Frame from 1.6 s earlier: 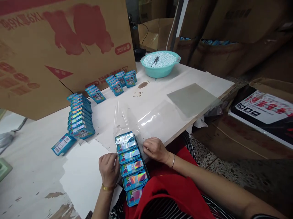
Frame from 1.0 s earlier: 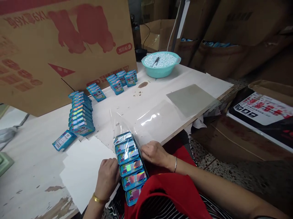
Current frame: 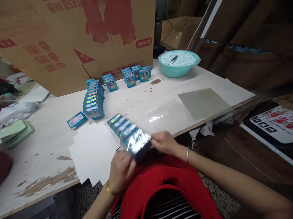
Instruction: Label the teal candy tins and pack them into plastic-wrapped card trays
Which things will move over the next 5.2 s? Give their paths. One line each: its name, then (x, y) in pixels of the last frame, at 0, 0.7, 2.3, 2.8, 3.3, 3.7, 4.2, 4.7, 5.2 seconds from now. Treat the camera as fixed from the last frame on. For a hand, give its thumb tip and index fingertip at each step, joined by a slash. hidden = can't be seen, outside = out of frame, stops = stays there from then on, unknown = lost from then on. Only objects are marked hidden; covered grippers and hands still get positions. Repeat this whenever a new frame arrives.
card tray of six teal tins: (130, 136) (132, 123) (147, 137) (146, 154) outside outside outside hidden hidden
clear plastic sleeve: (130, 136) (133, 123) (147, 136) (145, 154) outside outside outside hidden hidden
white and teal folding card tray: (94, 152) (94, 152) (94, 152) (94, 152) (94, 152) (94, 152) (94, 152) (94, 152) (94, 163)
left hand: (136, 159)/(135, 167) (108, 125)/(106, 129) unknown
right hand: (153, 140)/(158, 146) (155, 119)/(156, 126) (176, 121)/(166, 124) unknown

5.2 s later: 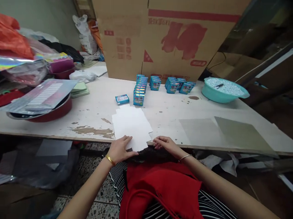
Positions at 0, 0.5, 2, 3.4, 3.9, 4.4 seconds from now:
white and teal folding card tray: (131, 128) (134, 123) (164, 130) (168, 117) (165, 118) (164, 119)
left hand: (134, 150)/(133, 139) (136, 145)/(134, 140) (156, 140)/(156, 142) (167, 134)/(166, 131) (164, 130)/(166, 118) unknown
right hand: (154, 139)/(153, 143) (158, 134)/(157, 138) (178, 141)/(176, 142) (177, 138)/(175, 129) (174, 139)/(167, 132) (169, 136)/(164, 134)

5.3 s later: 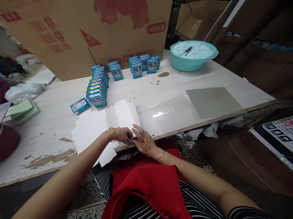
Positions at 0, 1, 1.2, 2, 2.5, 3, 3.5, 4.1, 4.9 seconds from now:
white and teal folding card tray: (127, 122) (135, 125) (135, 126) (137, 127) (138, 121) (137, 121) (139, 121) (137, 121) (139, 125)
left hand: (128, 142)/(129, 142) (131, 114)/(129, 114) (130, 116)/(129, 116) (130, 115)/(132, 117) (134, 127)/(131, 131) (134, 128)/(134, 124) (133, 129)/(134, 128) (134, 129)/(133, 127) (147, 132)/(148, 128)
right hand: (134, 140)/(133, 128) (147, 120)/(144, 116) (148, 118)/(146, 118) (146, 115)/(144, 117) (146, 112)/(141, 110) (149, 126)/(143, 120) (148, 127)/(148, 127) (146, 127)/(149, 126) (153, 124)/(149, 119)

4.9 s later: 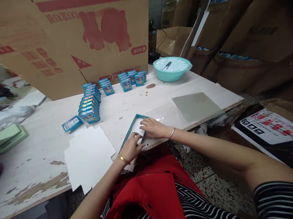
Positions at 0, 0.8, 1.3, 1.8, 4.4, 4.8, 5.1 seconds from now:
white and teal folding card tray: (134, 137) (138, 134) (137, 129) (137, 129) (137, 110) stops
bunch of three teal candy tins: (125, 82) (125, 82) (125, 82) (125, 82) (123, 80) (138, 94) (139, 92)
left hand: (142, 143)/(142, 139) (138, 148)/(138, 151) (138, 147)/(141, 143) (142, 149)/(141, 147) (125, 82)/(122, 69) (137, 99)/(140, 83) (138, 99)/(142, 84)
right hand: (147, 134)/(143, 130) (152, 148)/(144, 147) (147, 144)/(144, 143) (146, 146)/(144, 144) (147, 115)/(144, 108) (147, 112)/(146, 105) (145, 112)/(145, 106)

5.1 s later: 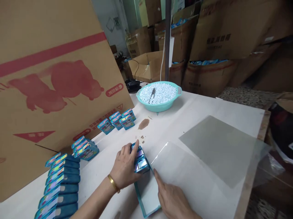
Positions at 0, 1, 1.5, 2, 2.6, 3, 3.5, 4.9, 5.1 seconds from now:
white and teal folding card tray: (146, 186) (144, 177) (144, 177) (144, 177) (144, 177) (144, 177) (144, 177) (147, 188) (137, 173)
bunch of three teal candy tins: (140, 159) (135, 155) (135, 155) (135, 155) (135, 155) (135, 155) (135, 155) (138, 161) (134, 150)
bunch of three teal candy tins: (127, 120) (126, 125) (121, 128) (121, 129) (140, 206) (151, 192) (153, 194) (148, 197) (134, 179)
left hand: (142, 176)/(139, 142) (112, 128)/(110, 127) (121, 135)/(113, 122) (124, 136)/(114, 121) outside/(122, 184) (150, 211)/(148, 170) outside/(142, 174) (160, 214)/(140, 202) (135, 203)/(128, 198)
right hand: (162, 192)/(155, 173) (127, 131)/(125, 119) (123, 139)/(124, 116) (133, 139)/(131, 120) (162, 194)/(156, 174) (166, 196)/(156, 176) (173, 218)/(170, 185) (175, 214)/(172, 209) (185, 212)/(184, 211)

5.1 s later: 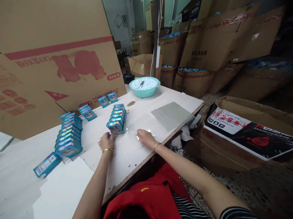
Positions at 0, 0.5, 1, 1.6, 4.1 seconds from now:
white and teal folding card tray: (118, 123) (116, 121) (116, 121) (115, 122) outside
bunch of three teal candy tins: (119, 111) (117, 110) (117, 110) (116, 110) (93, 191)
bunch of three teal candy tins: (116, 123) (114, 122) (114, 122) (113, 124) outside
clear plastic sleeve: (143, 132) (142, 134) (141, 135) (137, 134) (119, 144)
left hand: (114, 134)/(111, 134) (131, 138)/(132, 137) (109, 120)/(109, 118) (111, 115)/(110, 118) outside
right hand: (137, 134)/(138, 136) (142, 135)/(143, 138) (141, 136)/(139, 138) (138, 140)/(137, 142) (122, 153)/(121, 157)

